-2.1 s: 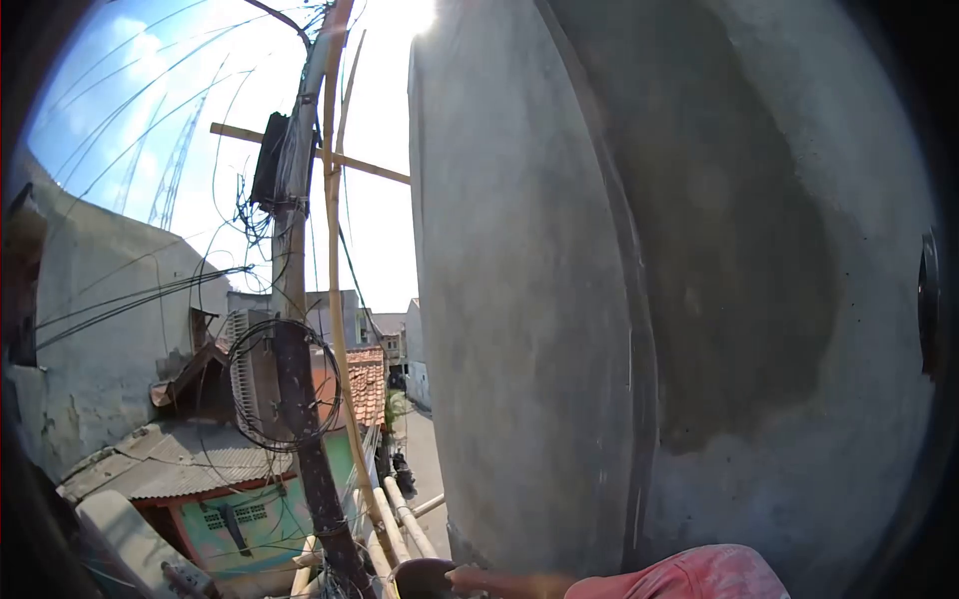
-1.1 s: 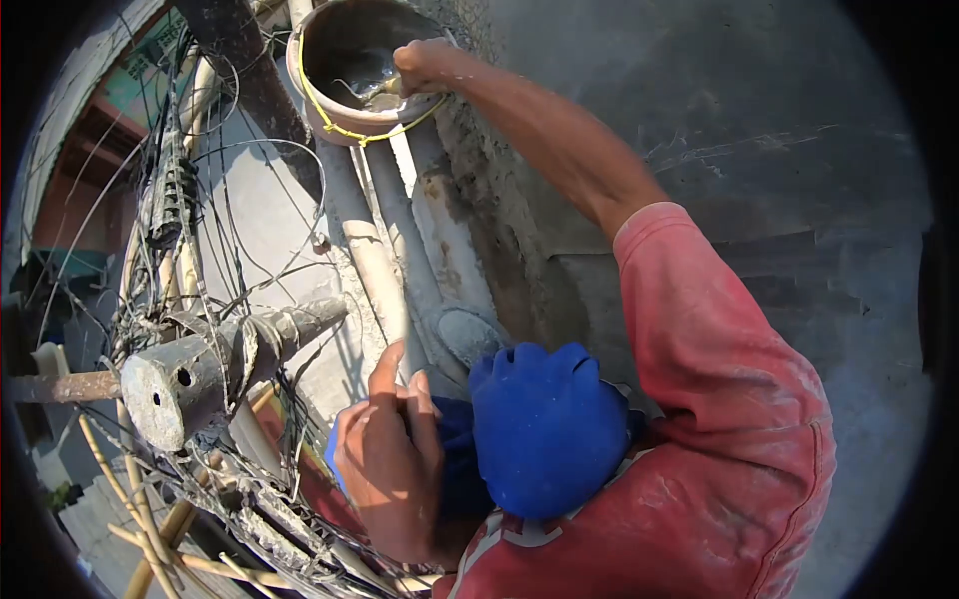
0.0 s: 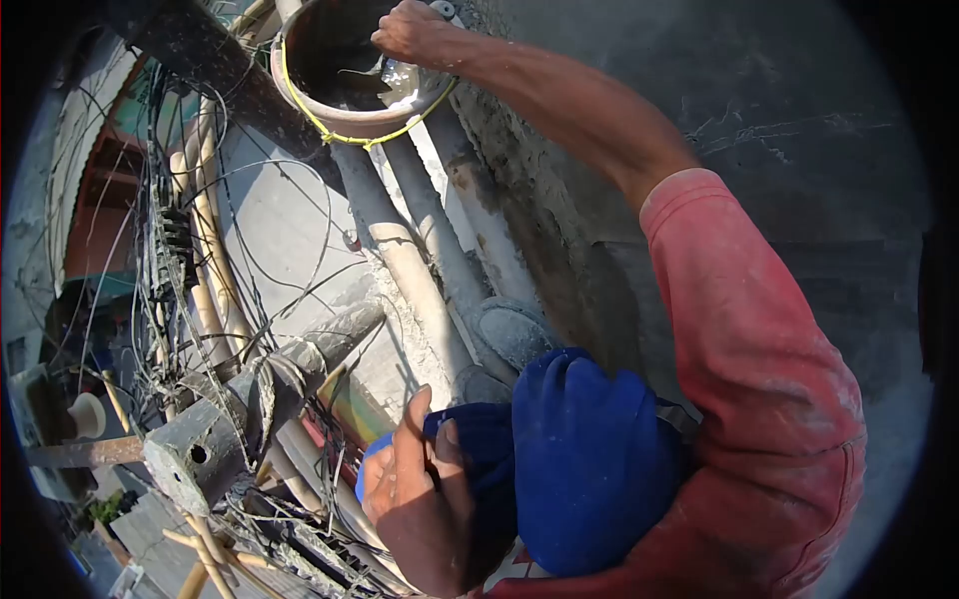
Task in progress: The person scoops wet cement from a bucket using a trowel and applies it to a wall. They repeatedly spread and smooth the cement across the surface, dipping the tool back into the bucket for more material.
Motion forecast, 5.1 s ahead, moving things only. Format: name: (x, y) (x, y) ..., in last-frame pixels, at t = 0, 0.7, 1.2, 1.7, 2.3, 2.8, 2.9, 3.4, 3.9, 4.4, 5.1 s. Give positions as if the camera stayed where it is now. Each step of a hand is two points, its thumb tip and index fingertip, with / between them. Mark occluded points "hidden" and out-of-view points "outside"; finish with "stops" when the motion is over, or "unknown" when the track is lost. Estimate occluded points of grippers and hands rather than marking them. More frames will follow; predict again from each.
steel trowel with wooden handle: (381, 63) (368, 60) (446, 40) (551, 243) (555, 267) (553, 235) (550, 235) (549, 218) (537, 191) (553, 215) (548, 202)
left hand: (450, 431)/(425, 396) (458, 401)/(429, 372) (470, 417)/(441, 381) (457, 409)/(431, 377) (457, 412)/(431, 380) (455, 414)/(428, 377) (453, 416)/(429, 379) stops
right hand: (384, 49)/(385, 42) (399, 68)/(401, 60) (443, 58)/(455, 52) (535, 262)/(544, 266) (537, 281)/(544, 292) (529, 244)/(538, 259) (529, 243)/(537, 260) (528, 222)/(531, 240) (522, 200)/(523, 217) (536, 231)/(538, 247) (530, 215)/(534, 232)

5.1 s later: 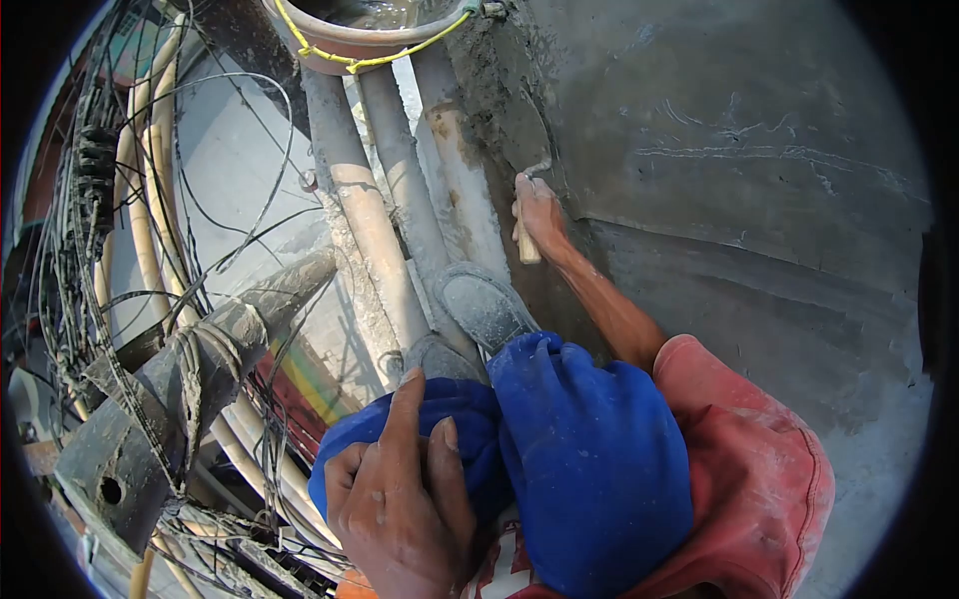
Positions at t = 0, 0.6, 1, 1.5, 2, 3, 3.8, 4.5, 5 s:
steel trowel with wooden handle: (536, 168) (549, 193) (550, 157) (537, 130) (546, 114) outside outside (507, 109) (511, 78)
right hand: (517, 178)/(517, 198) (525, 204)/(524, 221) (530, 167)/(524, 188) (513, 137)/(512, 156) (525, 120)/(516, 143) outside (467, 15)/outside (483, 121)/(488, 130) (488, 84)/(485, 90)

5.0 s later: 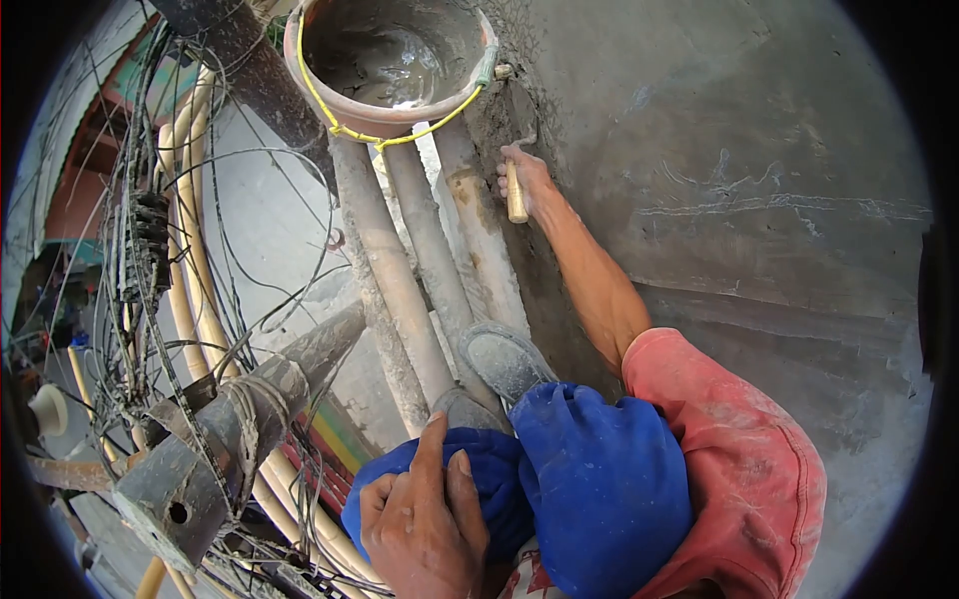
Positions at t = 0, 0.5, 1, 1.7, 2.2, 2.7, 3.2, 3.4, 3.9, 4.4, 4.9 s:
steel trowel with wooden handle: (523, 142) (522, 149) (523, 134) (518, 159) (520, 136) (517, 128) (518, 126) (524, 140) (537, 165) (513, 163) (518, 139)
right hand: (502, 150)/(500, 155) (500, 151)/(501, 162) (503, 138)/(503, 151) (500, 165)/(503, 177) (499, 142)/(501, 153) (497, 136)/(502, 145) (494, 133)/(498, 143) (501, 146)/(505, 157) (516, 172)/(516, 185) (492, 171)/(499, 181) (493, 145)/(496, 158)

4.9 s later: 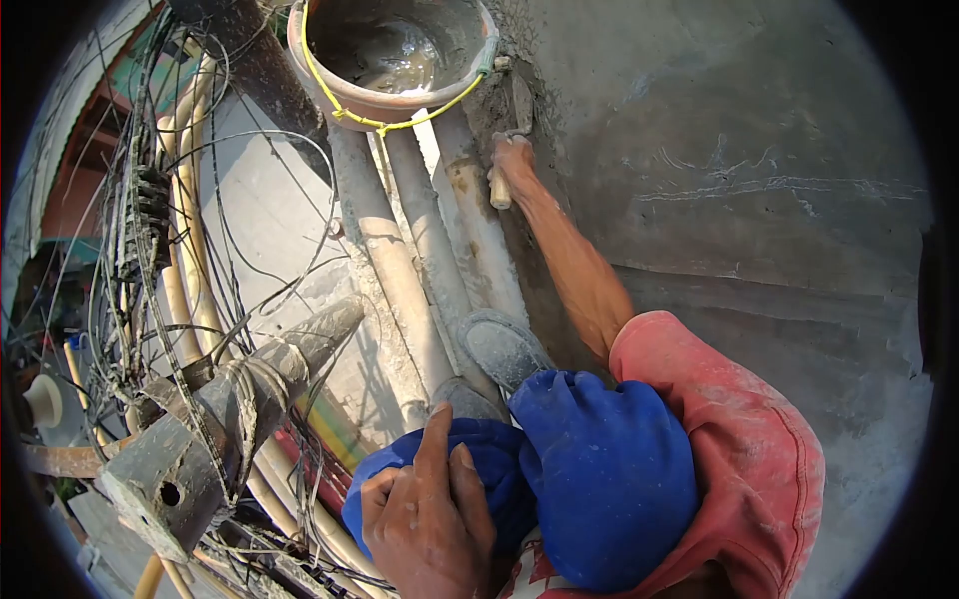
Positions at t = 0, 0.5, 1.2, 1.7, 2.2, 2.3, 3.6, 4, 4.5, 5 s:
steel trowel with wooden handle: (517, 129) (530, 153) (545, 174) (533, 163) (521, 157) (521, 139) (529, 150) (524, 140) (531, 167) (527, 185)
right hand: (492, 135)/(495, 147) (506, 160)/(510, 170) (528, 178)/(527, 193) (518, 170)/(516, 186) (500, 173)/(511, 180) (500, 154)/(506, 163) (513, 155)/(509, 170) (505, 147)/(504, 162) (512, 172)/(511, 186) (512, 189)/(510, 202)

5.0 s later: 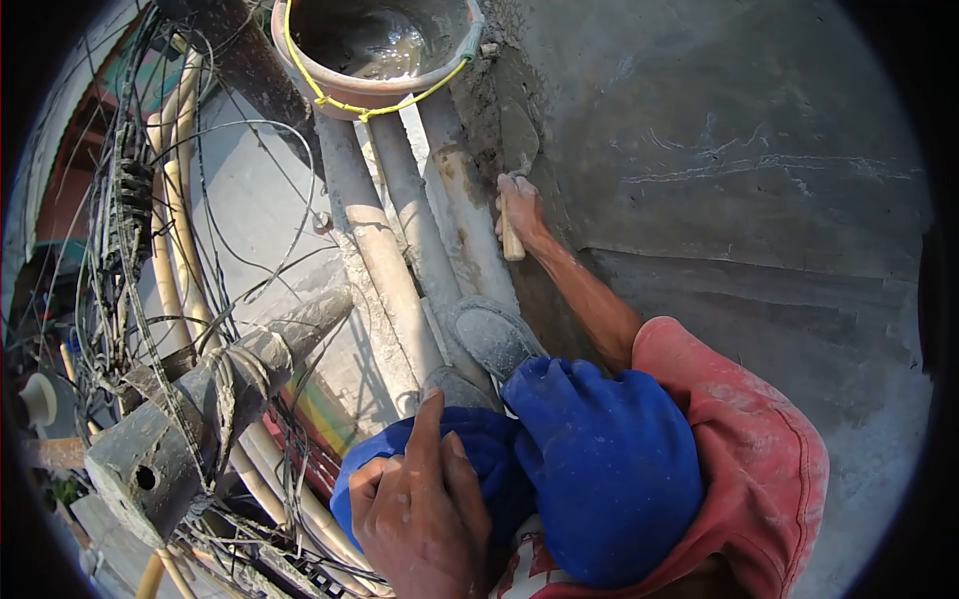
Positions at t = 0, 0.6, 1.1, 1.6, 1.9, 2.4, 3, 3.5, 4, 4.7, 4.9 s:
steel trowel with wooden handle: (515, 171) (523, 165) (506, 154) (508, 176) (513, 166) (526, 190) (525, 220) (531, 242) (533, 223) (555, 250) (555, 296)
right hand: (500, 174)/(499, 188) (502, 181)/(514, 181) (493, 162)/(502, 166) (495, 186)/(501, 190) (496, 180)/(500, 186) (510, 203)/(513, 211) (511, 230)/(516, 239) (517, 252)/(525, 257) (513, 237)/(524, 241) (536, 265)/(545, 269) (538, 305)/(547, 308)

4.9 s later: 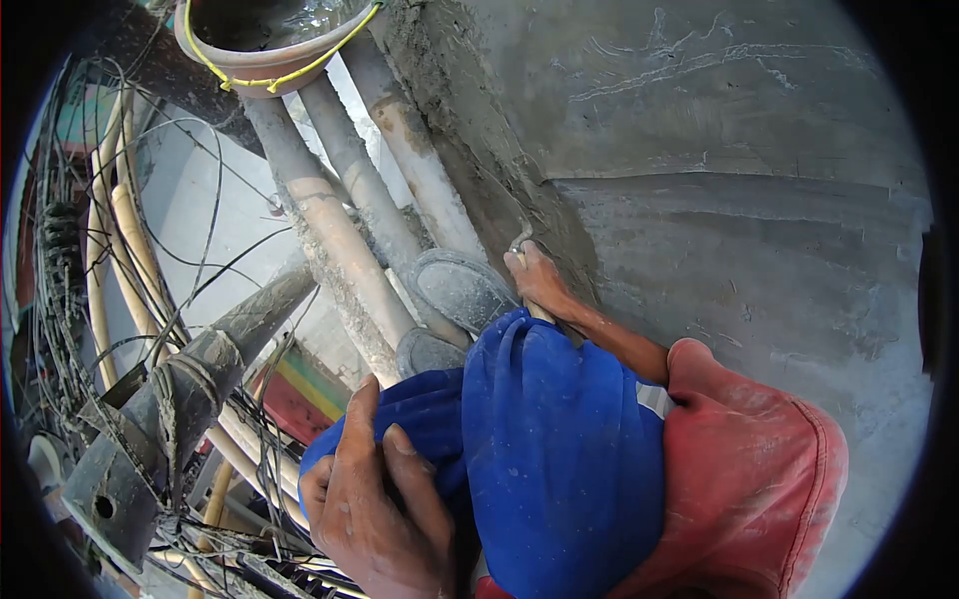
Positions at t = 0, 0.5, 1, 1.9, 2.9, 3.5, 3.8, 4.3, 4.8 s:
steel trowel with wooden handle: (521, 237) (543, 222) (556, 233) (297, 3) outside (450, 76) (514, 211) (517, 219) (501, 218)
right hand: (504, 249)/(515, 251) (529, 246)/(539, 251) (541, 254)/(553, 261) (300, 11)/(304, 7) (320, 8)/outside (442, 124)/(460, 114) (494, 239)/(502, 241) (496, 236)/(504, 243) (482, 233)/(491, 238)

